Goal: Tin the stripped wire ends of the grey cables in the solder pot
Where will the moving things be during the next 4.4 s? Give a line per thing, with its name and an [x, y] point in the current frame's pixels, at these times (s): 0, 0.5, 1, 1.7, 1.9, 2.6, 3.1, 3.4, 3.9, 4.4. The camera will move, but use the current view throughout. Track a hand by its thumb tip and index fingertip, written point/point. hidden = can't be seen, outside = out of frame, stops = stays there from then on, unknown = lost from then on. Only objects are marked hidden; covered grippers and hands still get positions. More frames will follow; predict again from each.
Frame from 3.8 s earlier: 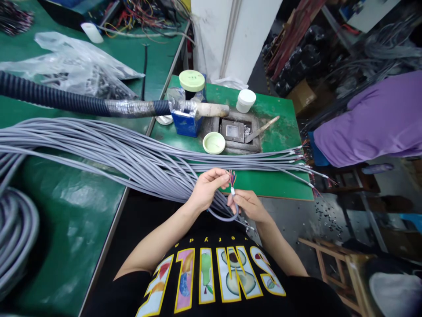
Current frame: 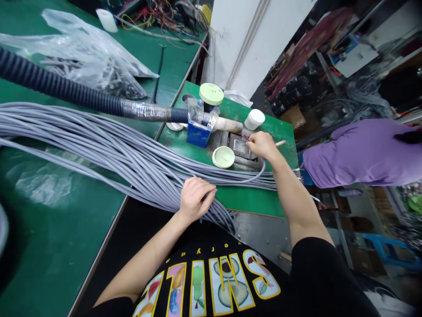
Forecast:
grey cable with stripped wire ends: [256, 177] [254, 175] [257, 183] [247, 193] [256, 182] [253, 175] [257, 206] [258, 221] [255, 226] [247, 235]
left hand: [214, 191]/[217, 189] [215, 190]/[217, 189] [215, 191]/[218, 189] [215, 190]/[217, 189] [215, 190]/[216, 189] [215, 190]/[217, 189] [221, 188]/[222, 186] [251, 189]/[249, 184] [253, 197]/[253, 194] [256, 207]/[256, 209]
right hand: [248, 144]/[249, 146] [247, 146]/[247, 145] [245, 146]/[247, 150] [228, 156]/[229, 158] [243, 146]/[244, 149] [248, 147]/[247, 147] [252, 162]/[256, 172] [252, 184]/[251, 195] [257, 202]/[249, 209] [258, 207]/[255, 205]

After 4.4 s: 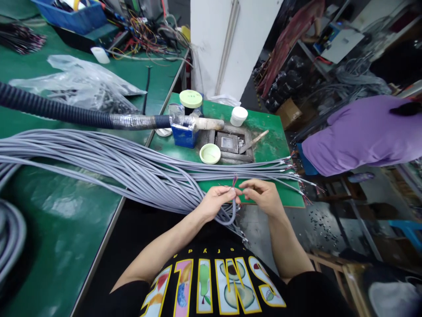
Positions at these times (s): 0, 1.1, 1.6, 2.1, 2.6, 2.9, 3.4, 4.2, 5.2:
grey cable with stripped wire ends: [231, 219] [221, 224] [222, 217] [248, 173] [212, 154] [211, 156] [211, 156] [214, 142] [218, 139]
left hand: [237, 192]/[240, 195] [222, 197]/[226, 206] [218, 186]/[223, 195] [198, 187]/[200, 176] [193, 182]/[194, 180] [194, 183]/[195, 181] stops
right hand: [239, 192]/[238, 191] [226, 182]/[225, 189] [230, 199]/[220, 195] [243, 151]/[240, 146] [215, 135]/[216, 143] [210, 138]/[213, 145] [210, 140]/[214, 150] [227, 126]/[229, 136] [235, 124]/[235, 132]

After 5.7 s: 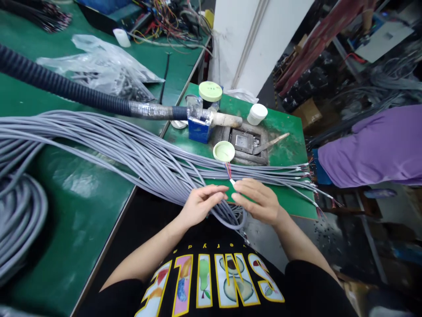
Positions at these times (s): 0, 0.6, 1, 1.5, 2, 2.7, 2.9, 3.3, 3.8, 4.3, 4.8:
grey cable with stripped wire ends: [239, 225] [233, 235] [232, 236] [226, 241] [235, 226] hidden hidden hidden hidden hidden hidden
grey cable with stripped wire ends: hidden hidden hidden hidden hidden [255, 177] [280, 206] [251, 221] [242, 242] [241, 244] [243, 238]
left hand: [223, 195]/[227, 191] [230, 194]/[231, 194] [230, 195]/[228, 196] [229, 198]/[222, 204] [248, 193]/[249, 188] [261, 180]/[258, 177] [260, 206]/[255, 203] [243, 209]/[244, 204] [252, 215]/[241, 215] [245, 199]/[239, 201] [247, 202]/[241, 202]
right hand: [240, 203]/[232, 200] [235, 217]/[228, 213] [235, 218]/[229, 215] [231, 222]/[222, 224] [247, 237]/[242, 227] [255, 208]/[247, 199] [314, 210]/[301, 197] [247, 222]/[241, 230] [247, 215]/[246, 227] [248, 217]/[242, 223] [248, 203]/[242, 199]

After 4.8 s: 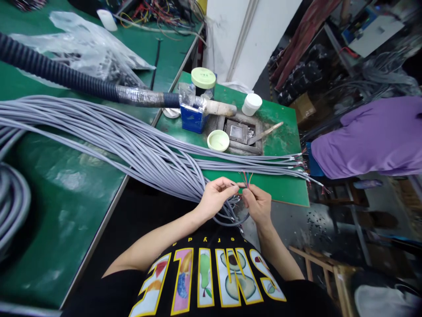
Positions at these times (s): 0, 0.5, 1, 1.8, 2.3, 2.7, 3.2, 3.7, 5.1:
grey cable with stripped wire ends: [237, 223] [242, 215] [247, 190] [244, 185] [250, 183] [250, 184] [248, 182] [241, 186] [249, 184]
left hand: [241, 187]/[235, 189] [235, 179]/[231, 181] [219, 177]/[222, 176] stops
right hand: [243, 190]/[237, 186] [239, 178]/[235, 182] [229, 139]/[234, 150] [225, 136]/[226, 144] [246, 127]/[245, 133] [245, 130]/[243, 135] [237, 129]/[241, 138] [219, 140]/[219, 147] [246, 129]/[246, 137]

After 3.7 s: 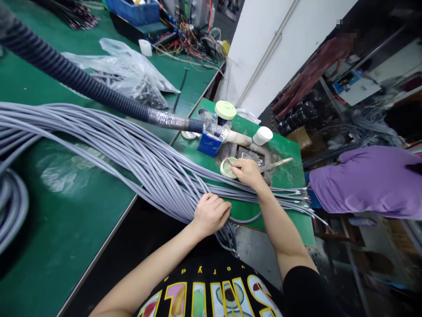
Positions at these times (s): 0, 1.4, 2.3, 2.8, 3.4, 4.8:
grey cable with stripped wire ends: [252, 219] [257, 216] [266, 252] [256, 254] [255, 258] [245, 252]
left hand: [229, 207]/[230, 206] [229, 207]/[231, 206] [257, 203]/[255, 200] [255, 213]/[260, 211] [255, 236]/[255, 241] [241, 225]/[240, 231]
right hand: [233, 167]/[232, 173] [258, 160]/[257, 166] [260, 211]/[255, 200] [258, 219]/[255, 199] [256, 209]/[253, 210] [241, 208]/[241, 224]

